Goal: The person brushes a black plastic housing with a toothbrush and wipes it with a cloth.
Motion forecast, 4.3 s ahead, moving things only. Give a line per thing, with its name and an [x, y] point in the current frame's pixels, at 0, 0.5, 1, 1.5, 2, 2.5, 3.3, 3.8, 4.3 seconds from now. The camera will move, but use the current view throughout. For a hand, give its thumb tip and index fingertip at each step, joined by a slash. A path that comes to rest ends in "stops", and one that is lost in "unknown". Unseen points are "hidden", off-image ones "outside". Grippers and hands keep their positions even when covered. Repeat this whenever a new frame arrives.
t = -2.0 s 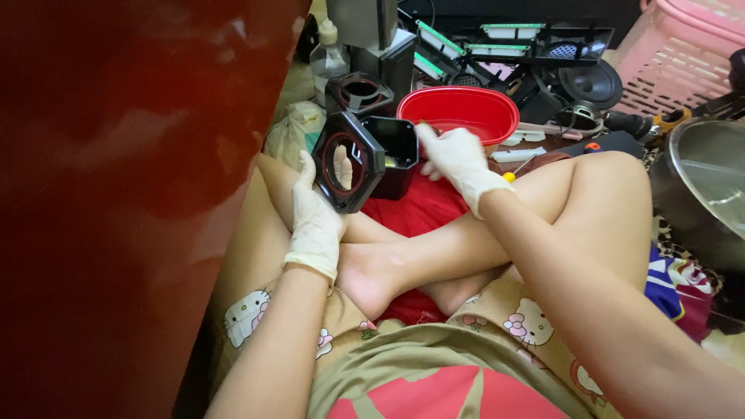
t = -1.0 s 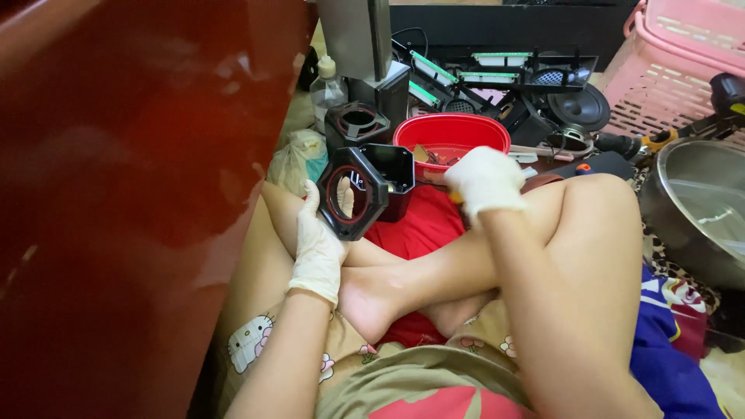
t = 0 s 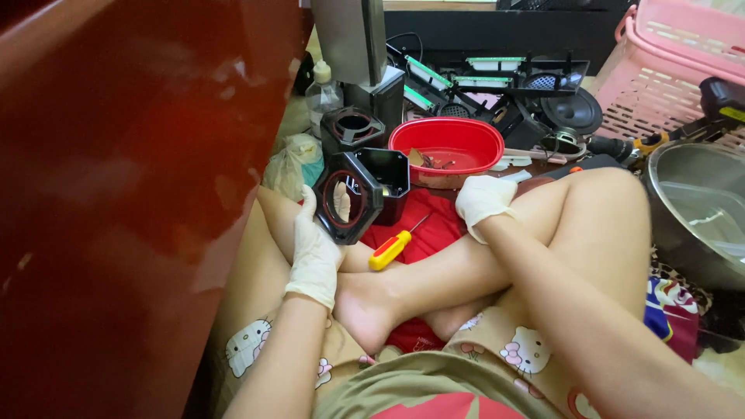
black octagonal plastic speaker frame: [347, 198] [425, 182] [447, 244] [445, 237] [445, 245] [443, 243] [442, 243] [425, 179] [486, 177]
brown cloth: [534, 185] [525, 154] [457, 198] [473, 197] [451, 211] [458, 203] [451, 204] [473, 199] [508, 190]
left hand: [301, 185]/[324, 186] [380, 140]/[408, 152] [419, 190]/[429, 201] [418, 191]/[431, 197] [418, 197]/[428, 205] [421, 196]/[430, 201] [414, 194]/[423, 194] [376, 159]/[381, 152] [438, 185]/[429, 164]
right hand: [473, 191]/[478, 193] [563, 118]/[554, 112] [439, 208]/[455, 189] [468, 175]/[470, 187] [436, 217]/[449, 193] [448, 189]/[464, 191] [431, 206]/[451, 187] [447, 196]/[466, 161] [525, 165]/[513, 167]

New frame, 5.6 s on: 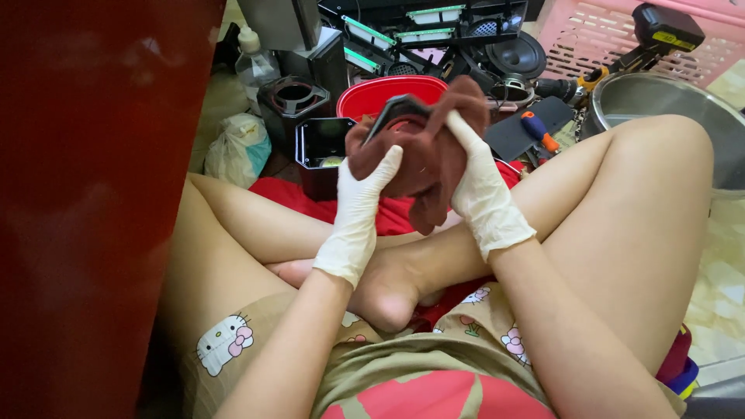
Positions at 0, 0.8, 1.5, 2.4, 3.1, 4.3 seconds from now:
black octagonal plastic speaker frame: [402, 128] [372, 176] [368, 130] [354, 171] [357, 179] [368, 182]
brown cloth: [419, 154] [402, 168] [391, 161] [379, 171] [379, 178] [386, 181]
left hand: [413, 138]/[383, 137] [346, 146]/[343, 164] [362, 131]/[329, 151] [319, 154]/[333, 173] [335, 144]/[344, 164] [342, 148]/[351, 157]
right hand: [455, 107]/[443, 109] [395, 152]/[407, 144] [392, 150]/[374, 157] [359, 163]/[382, 170] [375, 158]/[388, 155] [399, 140]/[393, 139]

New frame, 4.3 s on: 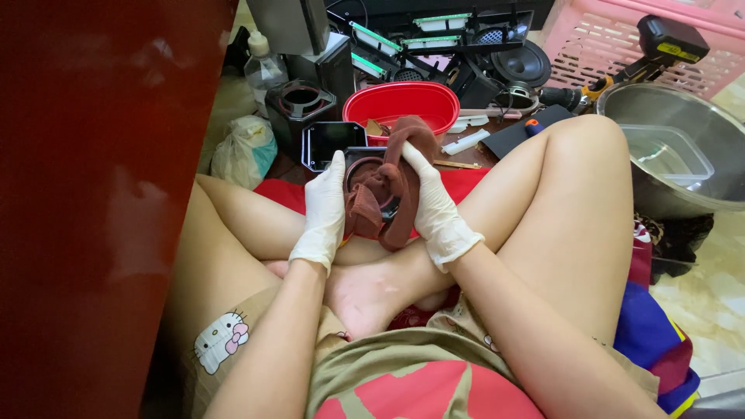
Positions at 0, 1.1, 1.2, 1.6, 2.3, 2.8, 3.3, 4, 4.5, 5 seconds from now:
black octagonal plastic speaker frame: [372, 184] [376, 185] [379, 187] [378, 185] [377, 182] [378, 182] [372, 184] [369, 183] [393, 203] [355, 184]
brown cloth: [390, 184] [396, 185] [398, 186] [398, 188] [396, 184] [396, 186] [395, 187] [409, 182] [412, 185] [406, 191]
left hand: [349, 150]/[357, 159] [354, 158]/[359, 172] [355, 161]/[359, 173] [356, 164]/[362, 178] [357, 155]/[361, 168] [357, 155]/[363, 169] [356, 150]/[365, 165] [334, 156]/[345, 171] [368, 177]/[379, 195] [328, 162]/[356, 169]
right hand: [404, 144]/[398, 143] [388, 152]/[398, 156] [391, 155]/[402, 160] [388, 155]/[398, 160] [391, 157]/[405, 159] [387, 156]/[402, 160] [392, 161]/[405, 159] [448, 151]/[421, 151] [449, 154]/[429, 161] [439, 154]/[418, 171]

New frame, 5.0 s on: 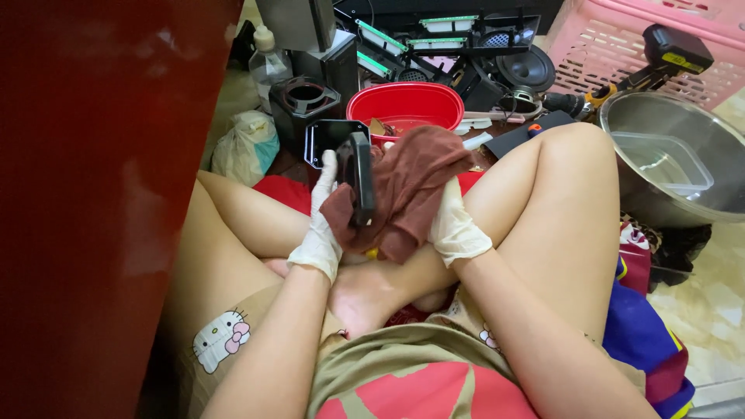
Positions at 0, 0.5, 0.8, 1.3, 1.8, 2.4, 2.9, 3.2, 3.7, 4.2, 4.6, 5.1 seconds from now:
black octagonal plastic speaker frame: [357, 179] [394, 209] [357, 178] [372, 183] [349, 175] [365, 181] [369, 200] [331, 182] [356, 189] [359, 171] [382, 163] [348, 179]
brown cloth: [407, 189] [407, 197] [416, 190] [395, 192] [398, 183] [398, 176] [390, 187] [380, 191] [386, 182] [404, 180] [424, 151] [373, 143]
left hand: [331, 157]/[359, 164] [373, 156]/[386, 178] [362, 162]/[381, 194] [349, 169]/[361, 202] [327, 162]/[360, 174] [350, 156]/[361, 181] [363, 162]/[367, 189] [359, 159]/[368, 188] [336, 165]/[363, 186] [318, 158]/[364, 173] [287, 147]/[363, 158] [306, 127]/[353, 133]
right hand: [441, 153]/[420, 169] [431, 164]/[408, 160] [426, 151]/[410, 147] [385, 160]/[391, 164] [439, 135]/[435, 143] [405, 134]/[409, 132] [399, 137]/[389, 141] [388, 139]/[390, 153] [386, 133]/[390, 137] [410, 136]/[402, 141] [447, 128]/[410, 122] [357, 148]/[383, 121]

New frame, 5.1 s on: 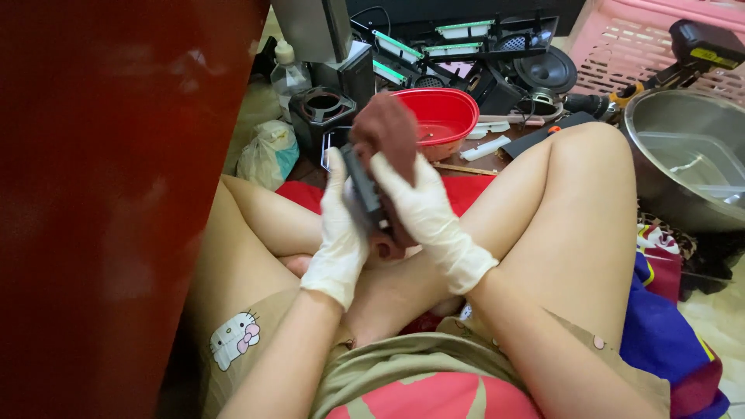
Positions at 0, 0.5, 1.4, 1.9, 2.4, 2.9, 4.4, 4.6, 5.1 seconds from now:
black octagonal plastic speaker frame: [364, 192] [348, 227] [382, 211] [383, 223] [378, 221] [381, 225] [374, 233] [376, 236] [381, 234]
brown cloth: [388, 157] [361, 202] [419, 181] [402, 202] [404, 209] [401, 207] [403, 218] stops
left hand: [323, 144]/[369, 147] [307, 191]/[335, 188] [333, 167]/[375, 171] [367, 170]/[376, 192] [362, 173]/[362, 198] [365, 178]/[362, 196] [363, 177]/[363, 199] [370, 182]/[368, 198] [372, 179]/[372, 196]
right hand: [372, 162]/[398, 136] [347, 217]/[362, 182] [411, 151]/[419, 148] [376, 173]/[391, 161] [385, 195]/[394, 176] [373, 184]/[389, 168] [403, 190]/[401, 162] [400, 196]/[391, 182] [408, 168]/[380, 181]

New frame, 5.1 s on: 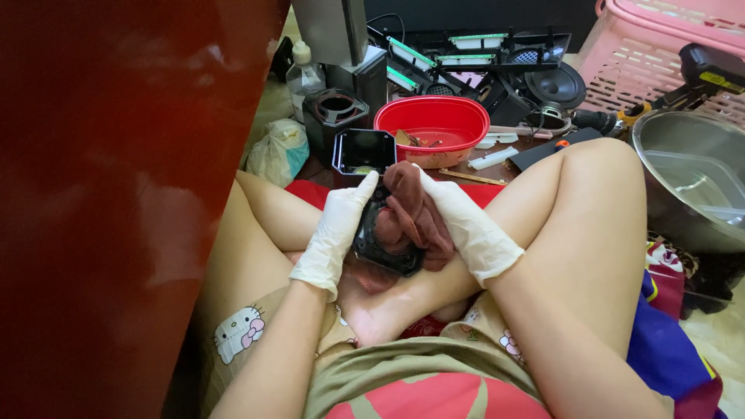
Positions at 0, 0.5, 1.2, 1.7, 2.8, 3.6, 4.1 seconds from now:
left hand: [381, 180]/[379, 198] [376, 181]/[372, 198] [379, 183]/[376, 202] [373, 184]/[369, 201] [379, 181]/[375, 200] [365, 178]/[363, 196] [392, 190]/[387, 190]
right hand: [419, 170]/[390, 182] [412, 189]/[404, 185] [410, 172]/[395, 198] [409, 201]/[397, 191] [393, 184]/[393, 188] [406, 187]/[402, 185] [396, 184]/[400, 184]

